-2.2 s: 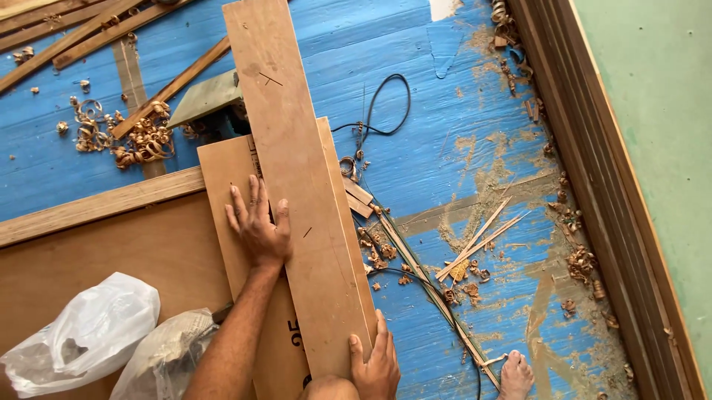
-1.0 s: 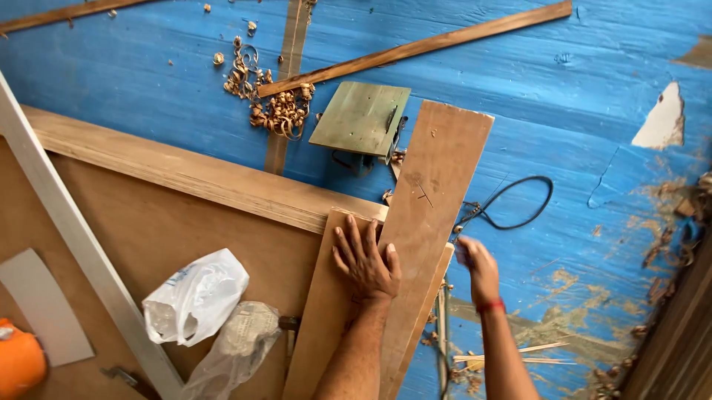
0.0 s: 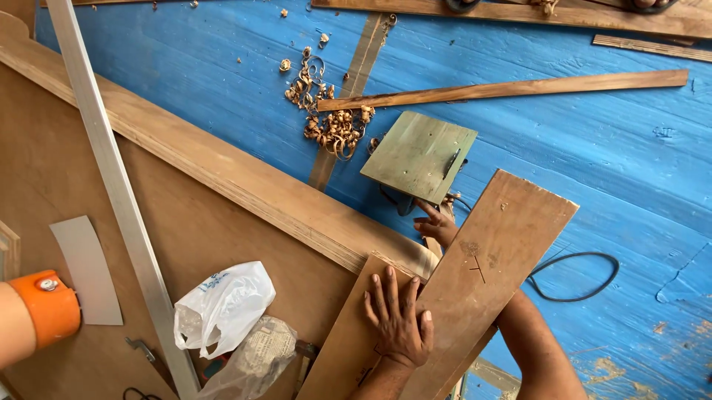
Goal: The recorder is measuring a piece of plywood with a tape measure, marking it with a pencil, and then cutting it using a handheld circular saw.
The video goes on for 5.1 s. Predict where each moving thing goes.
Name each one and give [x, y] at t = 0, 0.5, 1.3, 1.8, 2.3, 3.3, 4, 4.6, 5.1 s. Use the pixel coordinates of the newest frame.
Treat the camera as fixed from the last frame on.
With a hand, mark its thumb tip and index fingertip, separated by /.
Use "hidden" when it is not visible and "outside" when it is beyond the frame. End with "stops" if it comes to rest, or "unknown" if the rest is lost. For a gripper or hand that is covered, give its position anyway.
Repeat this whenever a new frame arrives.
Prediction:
blue circular saw with green base plate: [419, 162] [427, 181] [588, 383] outside outside outside outside outside outside
left hand: [427, 313]/[411, 277] [426, 314]/[409, 278] [415, 297]/[404, 264] [423, 291]/[411, 259] [416, 301]/[404, 269] outside/[413, 384] outside/[413, 386] outside/[418, 396] outside
right hand: [415, 226]/[415, 201] [435, 222]/[441, 204] outside/[569, 392] outside outside outside outside outside outside

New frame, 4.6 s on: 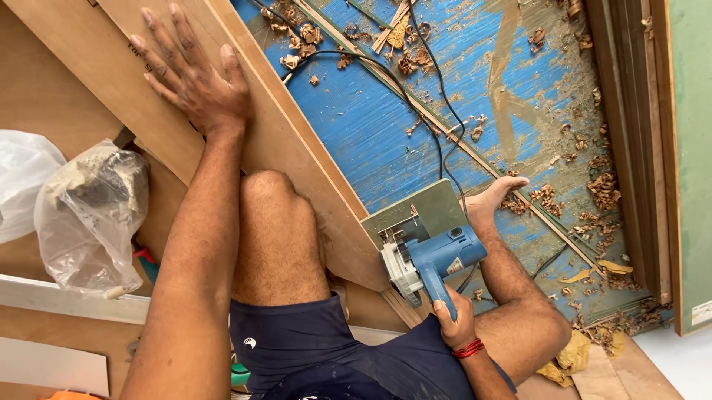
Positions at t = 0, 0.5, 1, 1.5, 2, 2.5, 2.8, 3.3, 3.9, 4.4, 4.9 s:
blue circular saw with green base plate: [427, 252] [427, 251] [419, 238] [407, 214] [396, 179] [374, 139] [356, 109] [324, 57] outside outside outside
left hand: [227, 49]/[175, 12] [238, 54]/[186, 13] [243, 56]/[190, 10] [242, 54]/[189, 10] [241, 54]/[191, 14] [236, 53]/[187, 11] [232, 53]/[185, 9] [235, 55]/[191, 13] stops
right hand: [435, 301]/[434, 302] [436, 296]/[433, 298] [428, 281]/[423, 283] [416, 255]/[414, 262] [400, 221]/[402, 233] [378, 175]/[381, 196] [358, 142]/[361, 166] [325, 81]/[331, 115] [283, 13]/[291, 55] outside/[270, 13] outside

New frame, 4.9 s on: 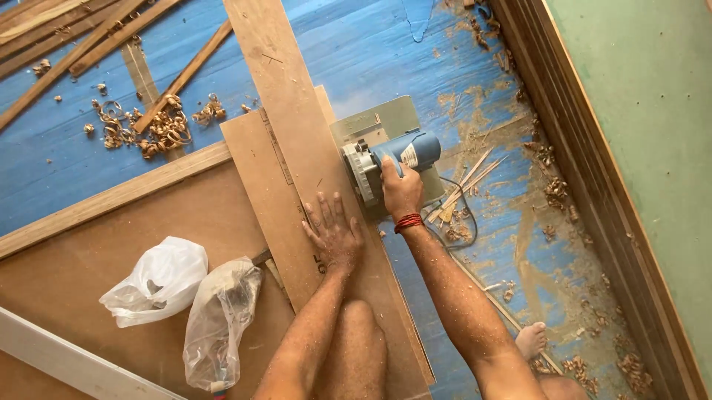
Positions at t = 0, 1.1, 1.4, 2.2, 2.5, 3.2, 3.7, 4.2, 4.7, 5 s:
blue circular saw with green base plate: [386, 158] [364, 83] [365, 73] [408, 97] [457, 197] [493, 286] [492, 324] [500, 323] [497, 321] [495, 321]
left hand: [353, 217]/[335, 193] [353, 215]/[336, 191] [355, 215]/[337, 191] [354, 215]/[338, 190] [356, 213]/[339, 186] [355, 211]/[337, 184] [347, 211]/[329, 184] [473, 318]/[458, 250] [473, 325]/[450, 251] [471, 324]/[445, 261]
right hand: [386, 156]/[384, 177] [359, 66]/[359, 96] [357, 56]/[359, 81] [410, 76]/[406, 99] [460, 182]/[450, 195] [544, 308]/[522, 311] [540, 361]/[511, 351] [502, 379]/[479, 360] stops

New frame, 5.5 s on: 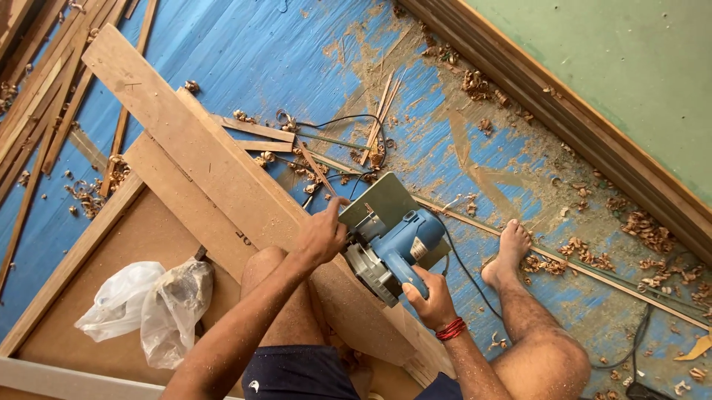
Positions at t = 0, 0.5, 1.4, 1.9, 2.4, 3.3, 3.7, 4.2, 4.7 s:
blue circular saw with green base plate: [394, 242] [396, 237] [398, 248] [389, 268] [381, 270] [349, 242] [249, 164] [133, 81] [142, 30]
left hand: [343, 217]/[345, 206] [348, 231]/[347, 219] [361, 239]/[364, 221] [240, 183]/[215, 175] [239, 180]/[215, 170] [247, 178]/[224, 166] [245, 177]/[220, 164] [247, 182]/[225, 170] [251, 188]/[229, 174]
right hand: [404, 286]/[408, 286] [398, 276]/[402, 279] [399, 270]/[407, 271] [421, 331]/[429, 327] [419, 342]/[428, 337] [399, 313]/[408, 318] [323, 225]/[337, 232] [239, 134]/[255, 152] [149, 27]/[171, 49]

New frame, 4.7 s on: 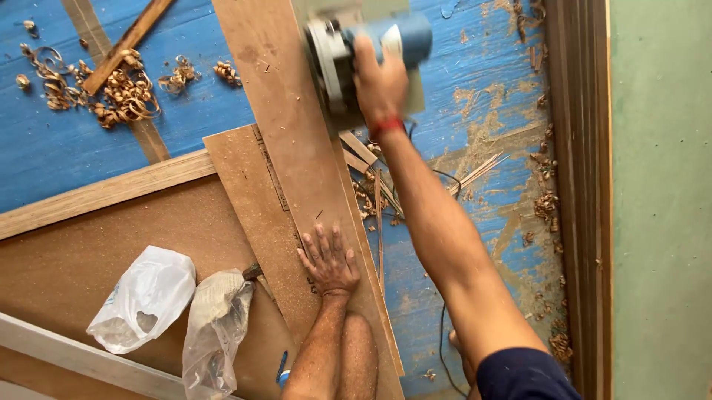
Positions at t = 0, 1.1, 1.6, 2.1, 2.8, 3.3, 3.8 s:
blue circular saw with green base plate: [365, 53] [480, 201] [466, 216] stops
left hand: [349, 249]/[335, 227] [352, 245]/[336, 220] [352, 254]/[334, 231] outside outside outside unknown
right hand: [365, 40]/[361, 68] [474, 226]/[472, 222] [494, 355]/[499, 353] outside outside outside outside

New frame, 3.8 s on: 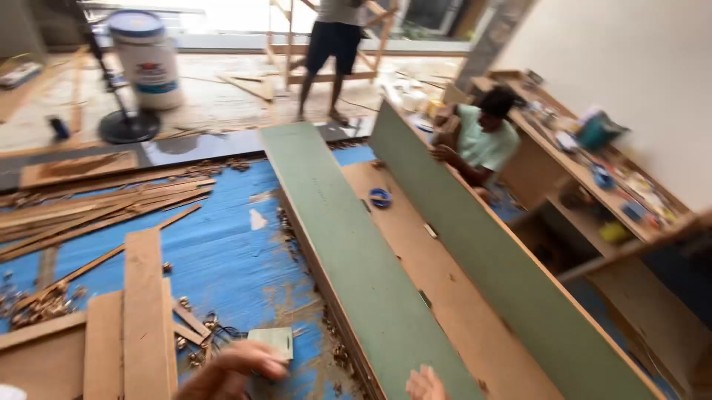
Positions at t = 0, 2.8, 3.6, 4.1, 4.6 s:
blue circular saw with green base plate: [270, 346] [270, 346] [330, 241] [284, 263] [269, 364]
left hand: [243, 375]/[269, 364] outside [222, 247]/[213, 233] [222, 258]/[212, 245] [221, 262]/[212, 249]
right hand: [431, 367]/[421, 367] outside [331, 260]/[327, 255] [305, 275]/[291, 274] [263, 387]/[261, 392]

